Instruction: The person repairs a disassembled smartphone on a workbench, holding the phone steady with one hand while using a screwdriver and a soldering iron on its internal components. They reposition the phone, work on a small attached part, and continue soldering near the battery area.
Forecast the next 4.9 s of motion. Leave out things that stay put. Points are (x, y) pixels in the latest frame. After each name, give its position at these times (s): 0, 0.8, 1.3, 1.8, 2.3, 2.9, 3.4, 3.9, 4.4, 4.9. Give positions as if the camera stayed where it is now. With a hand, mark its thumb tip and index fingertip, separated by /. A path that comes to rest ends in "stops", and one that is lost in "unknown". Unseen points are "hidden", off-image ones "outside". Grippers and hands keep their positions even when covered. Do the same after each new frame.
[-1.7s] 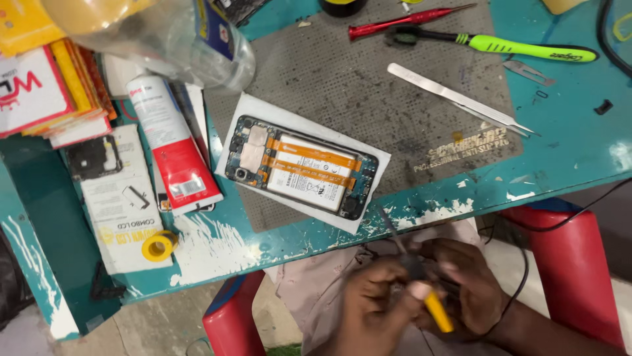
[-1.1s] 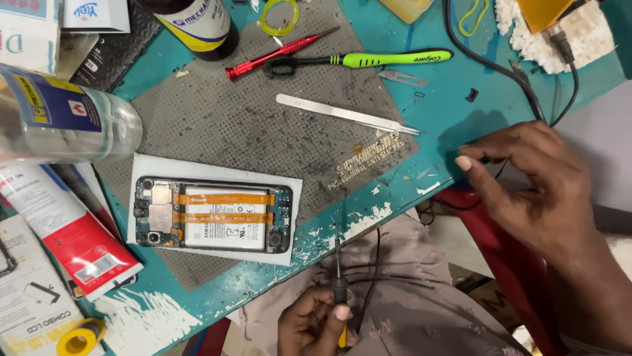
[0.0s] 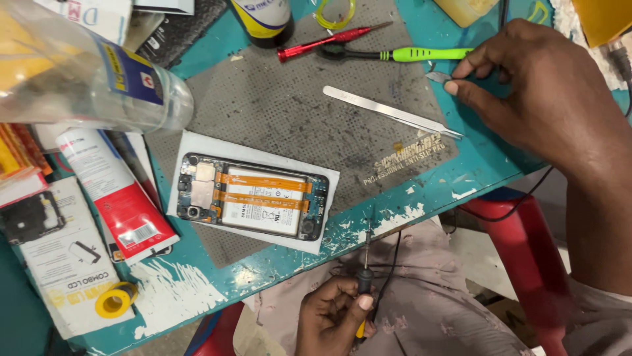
yellow-handled soldering iron: (364, 281) (367, 277) (375, 284) (373, 287) (373, 288) (371, 295) (369, 299) (370, 300) (369, 293) (369, 291)
small scalpel blade: (440, 78) (445, 77) (444, 183) (431, 210) (408, 216) (404, 208) (398, 218) (392, 228) (391, 224) (402, 213)
left hand: (368, 297)/(370, 294) (370, 291)/(367, 290) (381, 301)/(369, 296) (378, 300)/(361, 306) (376, 299)/(360, 307) (373, 309)/(356, 316) (368, 315)/(357, 317) (373, 317)/(358, 316) (365, 310)/(356, 299) (372, 304)/(358, 306)
right hand: (457, 93)/(471, 70) (468, 95)/(475, 67) (459, 197)/(469, 194) (455, 228)/(440, 205) (426, 236)/(417, 217) (428, 233)/(417, 209) (421, 238)/(408, 221) (413, 249)/(400, 223) (412, 246)/(405, 225) (421, 238)/(412, 215)

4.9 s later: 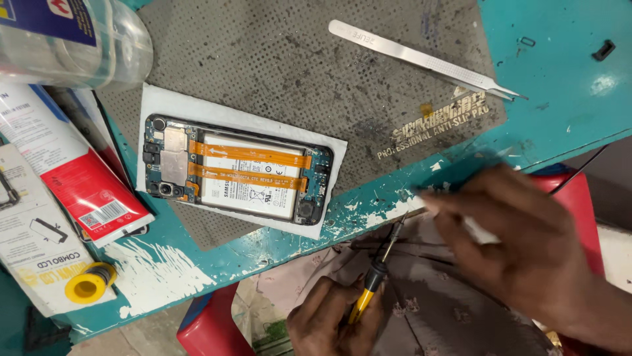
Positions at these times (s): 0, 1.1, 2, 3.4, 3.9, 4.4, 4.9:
yellow-handled soldering iron: (375, 275) (373, 278) (367, 273) (370, 274) (362, 273) (356, 269) (352, 264)
small scalpel blade: (422, 194) (407, 197) (407, 201) (417, 199) (414, 213) (401, 222) (404, 198)
left hand: (378, 289)/(363, 292) (369, 294)/(357, 290) (349, 275)/(373, 302) (364, 292)/(354, 281) (363, 287)/(350, 264) (344, 285)/(342, 284) (336, 269)/(353, 297)
right hand: (442, 223)/(434, 197) (435, 223)/(432, 204) (439, 232)/(426, 207) (437, 228)/(430, 202) (435, 230)/(427, 209) (422, 242)/(411, 220) (435, 231)/(420, 205)

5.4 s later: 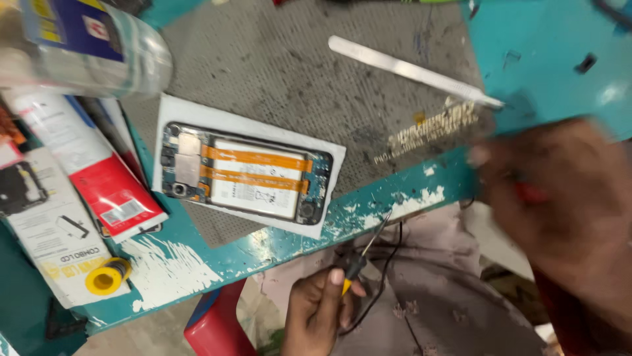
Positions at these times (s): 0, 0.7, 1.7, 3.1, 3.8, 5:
yellow-handled soldering iron: (354, 265) (325, 267) (517, 73) (513, 170) (494, 147) (448, 194)
small scalpel blade: (455, 139) (552, 24) (552, 24) (552, 24) hidden hidden
opened smartphone with orange flex cables: (246, 173) (246, 173) (246, 169) (197, 118) (218, 119) (225, 114)
flat white packet with teal print: (251, 125) (251, 125) (251, 125) (192, 161) (202, 167) (202, 167)
left hand: (335, 270)/(357, 297) (337, 292)/(359, 270) (340, 211)/(326, 158) (277, 225)/(275, 179) (300, 237)/(300, 201) (294, 218)/(297, 204)
right hand: (482, 172)/(477, 152) (552, 228)/(572, 207) (564, 116)/(541, 53) (507, 179)/(502, 152) (504, 155)/(492, 128) (444, 211)/(466, 189)

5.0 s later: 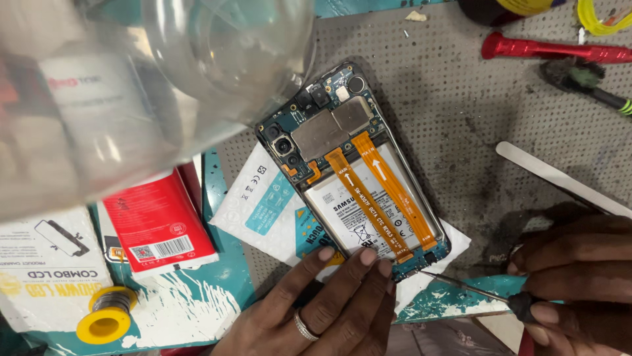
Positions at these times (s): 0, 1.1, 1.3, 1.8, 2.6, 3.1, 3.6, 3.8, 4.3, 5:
left hand: (372, 299)/(385, 287) (367, 301)/(382, 290) (366, 304)/(381, 291) (367, 305)/(381, 290) (366, 306)/(379, 291) (367, 307)/(380, 293) (366, 308)/(379, 294) (365, 310)/(378, 295) (365, 308)/(378, 294) (366, 313)/(376, 292)
right hand: (521, 324)/(552, 311) (521, 324)/(551, 309) (515, 312)/(552, 305) (520, 314)/(550, 302) (522, 326)/(554, 306) (520, 317)/(549, 307) (518, 314)/(547, 307) (515, 310)/(548, 306) (515, 314)/(553, 311) (541, 343)/(558, 325)

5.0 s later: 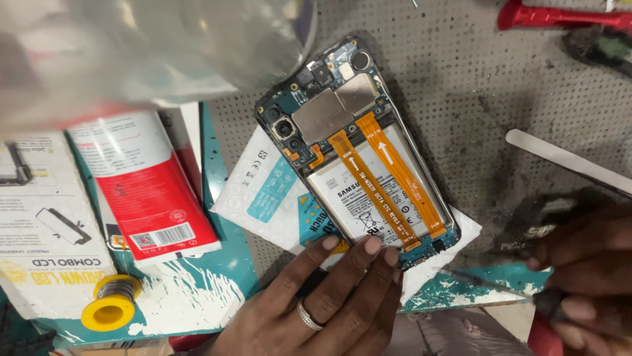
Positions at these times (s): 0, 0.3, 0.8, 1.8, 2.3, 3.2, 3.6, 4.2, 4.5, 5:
yellow-handled soldering iron: (551, 302) (600, 282) outside outside (485, 304) (455, 316) (455, 317) (452, 319) (450, 320) (460, 318)
opened smartphone with orange flex cables: (357, 156) (360, 165) (371, 183) (393, 234) (374, 232) (366, 236) stops
flat white packet with teal print: (278, 194) (278, 194) (411, 278) (446, 260) (434, 259) stops
left hand: (374, 302)/(384, 281) (385, 334)/(414, 289) (362, 246)/(442, 190) (405, 287)/(378, 187) (377, 270)/(342, 186) (367, 270)/(330, 197) (367, 272)/(329, 198) (368, 272)/(330, 199) (368, 272)/(330, 199) (374, 272)/(330, 197)
right hand: (556, 334)/(575, 315) (559, 306)/(584, 289) (628, 244)/outside (598, 266)/(607, 267) (481, 314)/(508, 304) (470, 317)/(470, 310) (460, 320)/(459, 318) (459, 324)/(461, 318) (460, 326)/(462, 317) (464, 320)/(466, 324)

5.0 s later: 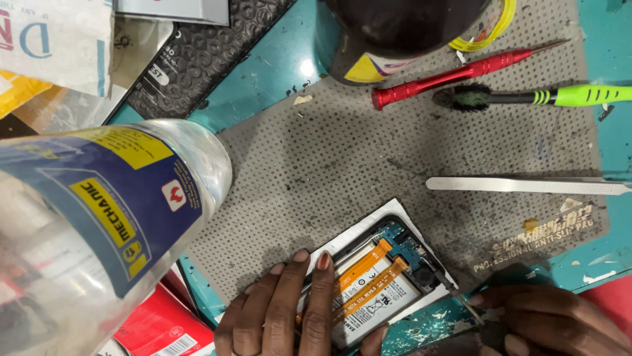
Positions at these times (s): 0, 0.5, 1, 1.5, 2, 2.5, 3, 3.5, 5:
yellow-handled soldering iron: (491, 333) (495, 334) (491, 334) (497, 336) (497, 335) (502, 338) (493, 336) (502, 343) (499, 342)
right hand: (496, 335)/(500, 339) (497, 331)/(502, 333) (485, 332)/(495, 339) (499, 336)/(500, 335) (493, 326)/(509, 339) (513, 337)/(513, 332) (495, 339)/(503, 342) (514, 341)/(518, 339) (502, 338)/(506, 340)

